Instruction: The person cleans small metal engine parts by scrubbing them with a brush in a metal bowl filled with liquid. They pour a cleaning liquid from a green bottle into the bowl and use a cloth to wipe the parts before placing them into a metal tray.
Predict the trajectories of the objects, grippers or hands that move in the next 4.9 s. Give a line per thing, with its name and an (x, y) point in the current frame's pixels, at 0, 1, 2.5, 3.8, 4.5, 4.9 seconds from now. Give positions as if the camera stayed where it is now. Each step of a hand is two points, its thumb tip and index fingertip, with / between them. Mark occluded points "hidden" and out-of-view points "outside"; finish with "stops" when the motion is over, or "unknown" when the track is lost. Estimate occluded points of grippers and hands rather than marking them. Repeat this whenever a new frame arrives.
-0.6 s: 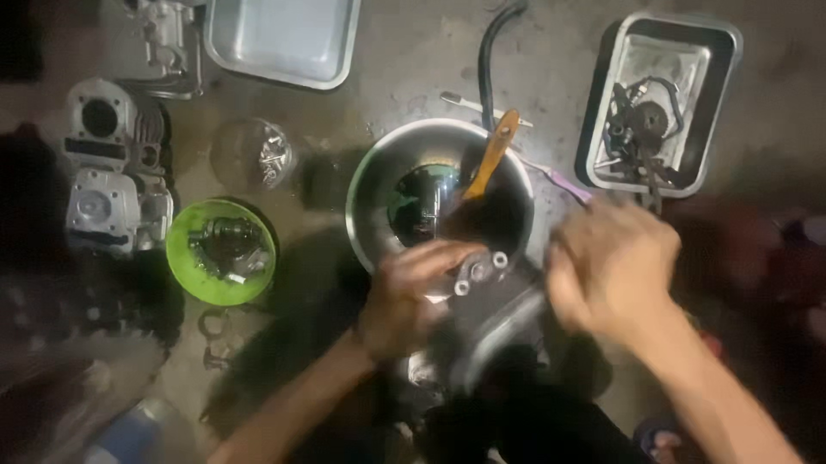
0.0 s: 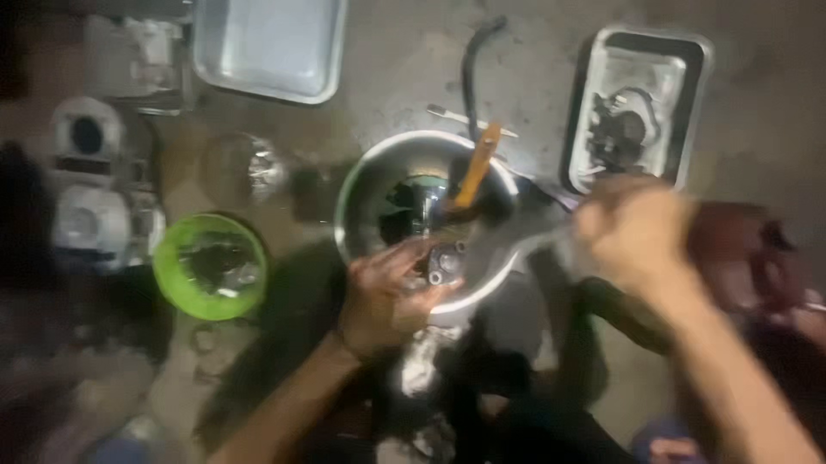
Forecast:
small metal engine part with two-hole flange: (445, 263) (466, 275) (452, 263) (447, 280) (443, 262) (455, 289)
wire brush with red handle: (536, 236) (517, 299) (569, 243) (482, 413) (526, 204) (503, 318)
left hand: (461, 286)/(455, 260) (454, 303)/(466, 277) (448, 285)/(458, 261) (448, 272)/(448, 240) (427, 275)/(430, 240) (441, 265)/(456, 263)
right hand: (575, 216)/(586, 222) (567, 247)/(575, 260) (635, 198)/(640, 229) (524, 314)/(549, 333) (592, 193)/(590, 203) (574, 209)/(579, 227)

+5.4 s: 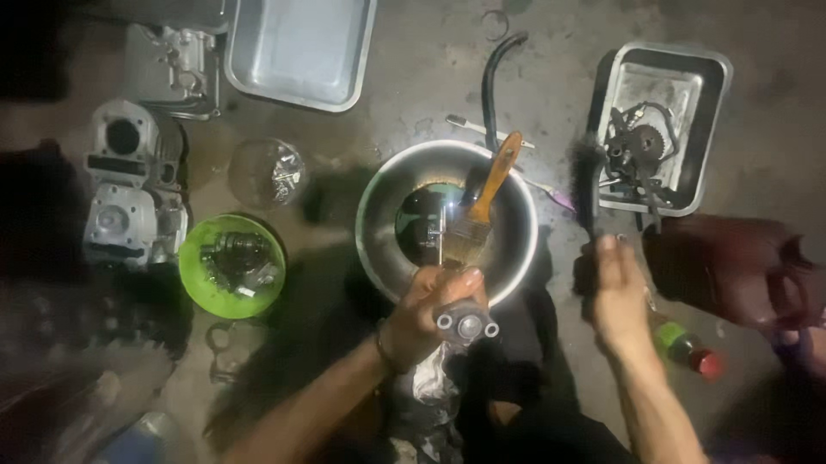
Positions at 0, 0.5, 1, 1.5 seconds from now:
small metal engine part with two-hole flange: (467, 325) (429, 263) (442, 246) hidden
wire brush with red handle: (592, 217) (562, 249) (546, 270) (546, 270)
paintbrush with orange handle: (487, 197) (487, 197) (487, 201) (429, 243)
left hand: (480, 275)/(472, 325) (416, 239)/(440, 246) (424, 229)/(433, 229) (419, 224)/(423, 219)
right hand: (601, 236)/(599, 237) (558, 261)/(580, 255) (495, 173)/(512, 169) (447, 251)/(444, 240)

